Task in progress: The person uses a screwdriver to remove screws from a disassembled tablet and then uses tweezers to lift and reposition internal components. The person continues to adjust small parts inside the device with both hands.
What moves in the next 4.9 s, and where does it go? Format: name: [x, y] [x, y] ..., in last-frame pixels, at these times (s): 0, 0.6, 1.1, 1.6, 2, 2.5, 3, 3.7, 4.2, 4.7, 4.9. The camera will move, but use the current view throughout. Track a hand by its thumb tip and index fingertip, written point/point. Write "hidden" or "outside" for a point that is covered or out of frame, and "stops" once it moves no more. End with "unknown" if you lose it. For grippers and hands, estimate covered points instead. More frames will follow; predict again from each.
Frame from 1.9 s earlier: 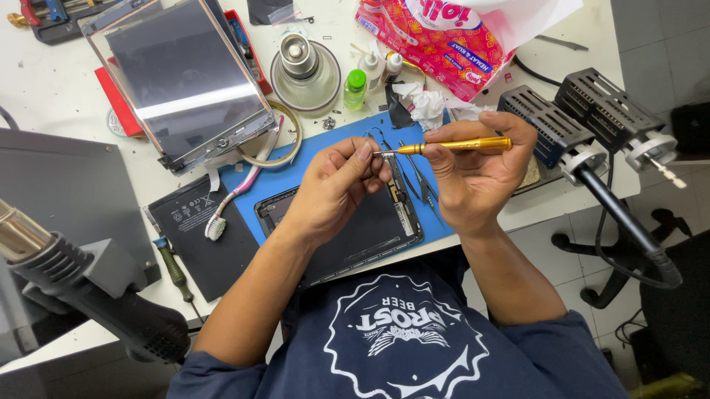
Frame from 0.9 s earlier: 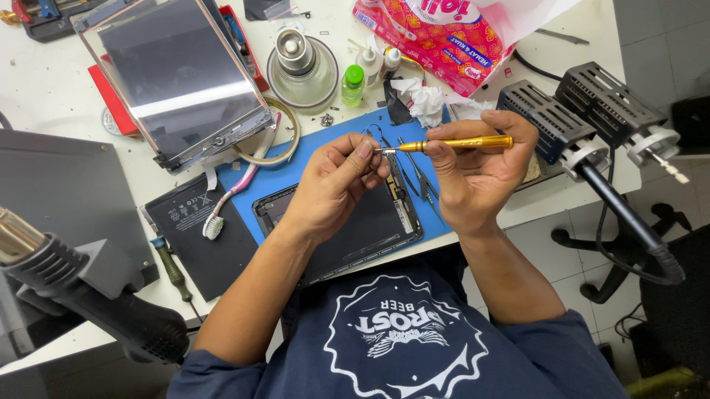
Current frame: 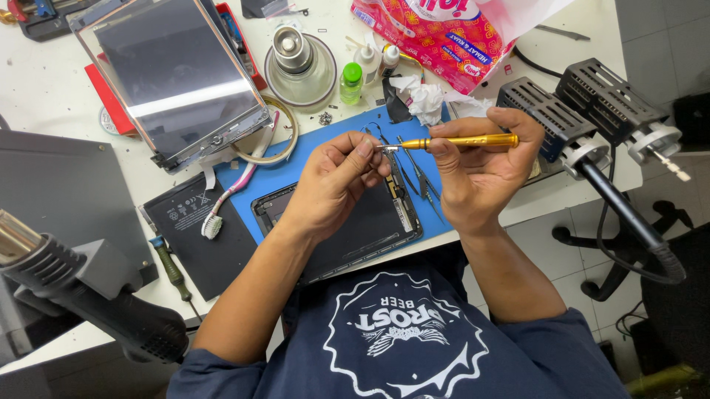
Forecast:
gold precision screwdriver: [457, 142] [457, 142] [458, 143] [462, 145] [465, 152] [457, 154] [450, 156] [448, 155] [445, 158] [444, 158] [430, 165]
opened tablet chassis: [338, 226] [338, 226] [338, 226] [338, 226] [338, 226] [345, 213] [343, 210] stops
left hand: [370, 141]/[381, 149] [370, 140]/[381, 152] [372, 139]/[380, 155] [372, 142]/[384, 152] [388, 177]/[387, 173] [377, 186]/[392, 172] [371, 186]/[392, 171] [373, 188]/[393, 173] stops
right hand: [438, 138]/[499, 113] [437, 138]/[497, 113] [437, 139]/[498, 112] [442, 141]/[502, 116] [441, 151]/[503, 115] [432, 154]/[492, 115] [425, 157]/[474, 120] [425, 156]/[471, 118] [422, 158]/[462, 123] [420, 158]/[458, 123] [410, 166]/[430, 140]

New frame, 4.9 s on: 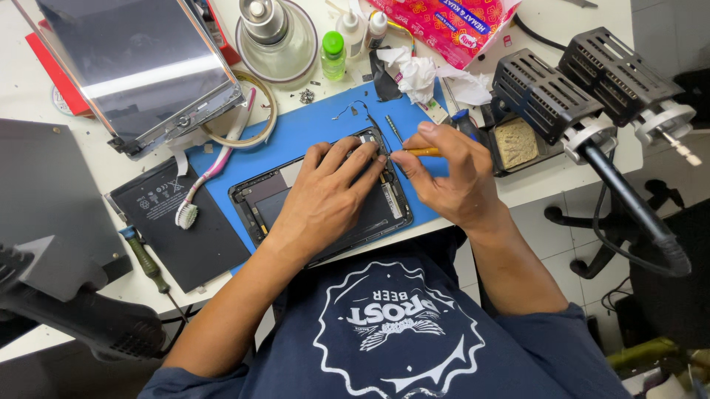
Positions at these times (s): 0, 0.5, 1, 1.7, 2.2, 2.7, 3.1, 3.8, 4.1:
gold precision screwdriver: [422, 152] [396, 149] [390, 149] [398, 149] [395, 150] [398, 150] [393, 150] [438, 120] [441, 122]
left hand: [364, 180]/[382, 163] [365, 177]/[381, 161] [366, 177]/[381, 162] [367, 179]/[381, 163] [367, 178]/[381, 162] [370, 177]/[381, 163] [372, 177]/[381, 162] [369, 152]/[371, 135] [371, 140]/[382, 125]
right hand: [399, 153]/[421, 124] [387, 152]/[377, 123] [383, 157]/[379, 135] [381, 159]/[384, 129] [382, 157]/[385, 137] [385, 157]/[388, 139] [385, 155]/[381, 138] [413, 129]/[465, 74] [418, 133]/[474, 78]

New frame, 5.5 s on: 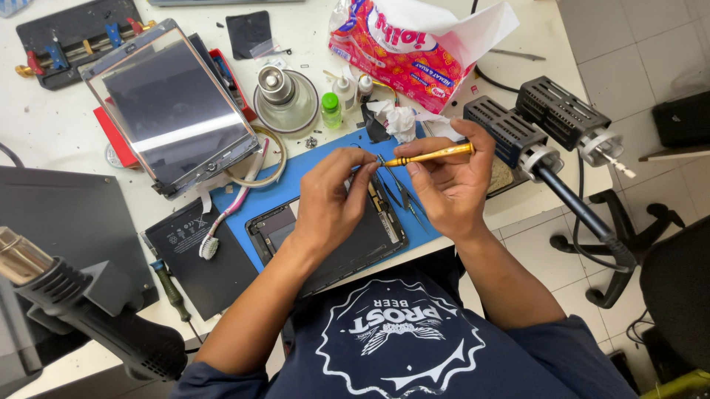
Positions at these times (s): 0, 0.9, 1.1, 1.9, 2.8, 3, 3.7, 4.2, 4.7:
gold precision screwdriver: [429, 155] [433, 156] [431, 155] [433, 159] [419, 168] [418, 169] [415, 169] [390, 172] [380, 170]
left hand: [373, 162]/[378, 163] [355, 160]/[361, 165] [354, 161]/[360, 166] [354, 164]/[360, 166] [369, 194]/[373, 190] stops
right hand: [412, 164]/[458, 119] [411, 164]/[480, 117] [410, 163]/[476, 117] [411, 166]/[478, 124] [406, 173]/[433, 136] [404, 174]/[429, 136] [402, 173]/[423, 139] [385, 180]/[371, 153] [374, 175]/[368, 158]

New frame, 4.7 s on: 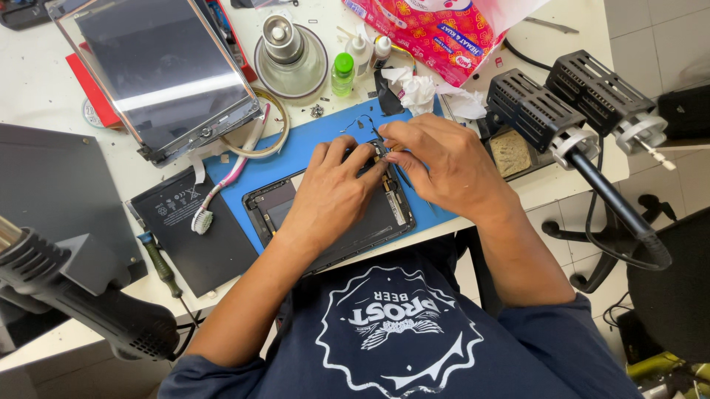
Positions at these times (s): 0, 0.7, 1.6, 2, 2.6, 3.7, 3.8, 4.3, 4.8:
gold precision screwdriver: [394, 145] [396, 144] [395, 147] [400, 140] [400, 143] [458, 141] [460, 142] [467, 141] [424, 166]
left hand: [379, 176]/[381, 166] [379, 176]/[378, 167] [381, 177]/[381, 165] [381, 179]/[381, 168] [381, 178]/[380, 169] [404, 185]/[405, 170] [414, 186]/[404, 171] [422, 177]/[410, 179] [384, 192]/[389, 174]
right hand: [386, 151]/[382, 131] [383, 152]/[387, 130] [389, 153]/[388, 137] [384, 150]/[389, 126] [386, 151]/[389, 130] [430, 143]/[477, 103] [431, 144]/[480, 104] [441, 142]/[497, 104] [414, 166]/[433, 167]

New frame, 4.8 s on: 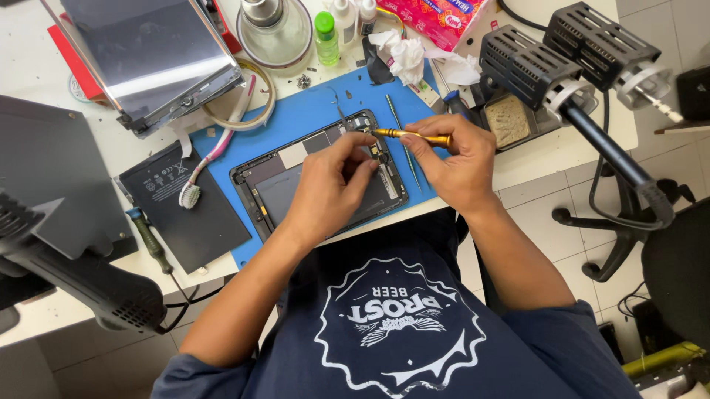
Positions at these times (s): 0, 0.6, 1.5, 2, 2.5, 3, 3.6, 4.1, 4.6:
gold precision screwdriver: [413, 135] [414, 153] [396, 173] [401, 162] [396, 161] [397, 162] [404, 152] [406, 149] [408, 148]
opened tablet chassis: [318, 185] [318, 185] [299, 172] [296, 169] [296, 166] stops
left hand: [372, 164]/[376, 145] [383, 181]/[386, 173] [356, 164]/[359, 156] [366, 172]/[371, 161] [369, 170]/[376, 155] [371, 165]/[375, 155] [374, 161]/[371, 157] [367, 164]/[375, 159] [375, 161]/[376, 163]
right hand: [402, 136]/[422, 136] [411, 166]/[406, 149] [390, 185]/[386, 159] [397, 167]/[390, 151] [397, 162]/[388, 152] [396, 162]/[388, 156] [396, 157]/[391, 149] [401, 155]/[393, 143] [395, 153]/[389, 138]

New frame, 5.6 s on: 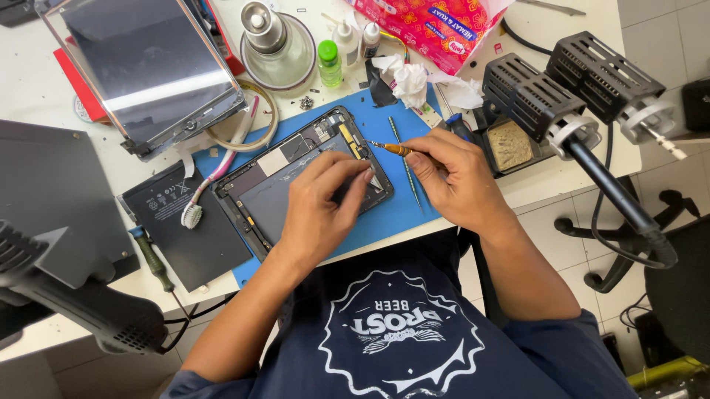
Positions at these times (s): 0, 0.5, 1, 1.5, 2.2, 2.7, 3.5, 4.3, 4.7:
gold precision screwdriver: [402, 151] [408, 148] [405, 148] [398, 148] [395, 147] [411, 154] [417, 156] stops
left hand: [368, 174]/[374, 167] [365, 149]/[370, 138] [365, 147]/[367, 125] [368, 143]/[365, 127] [364, 137]/[372, 137] [331, 116]/[341, 125] [333, 112]/[352, 135] [339, 119]/[349, 141] [339, 117]/[352, 140]
right hand: [410, 150]/[398, 151] [410, 150]/[404, 140] [406, 151]/[402, 140] [405, 146]/[397, 144] [398, 152]/[398, 140] [400, 152]/[404, 142] [408, 154]/[415, 151] [408, 159]/[414, 158] [409, 157]/[412, 157]

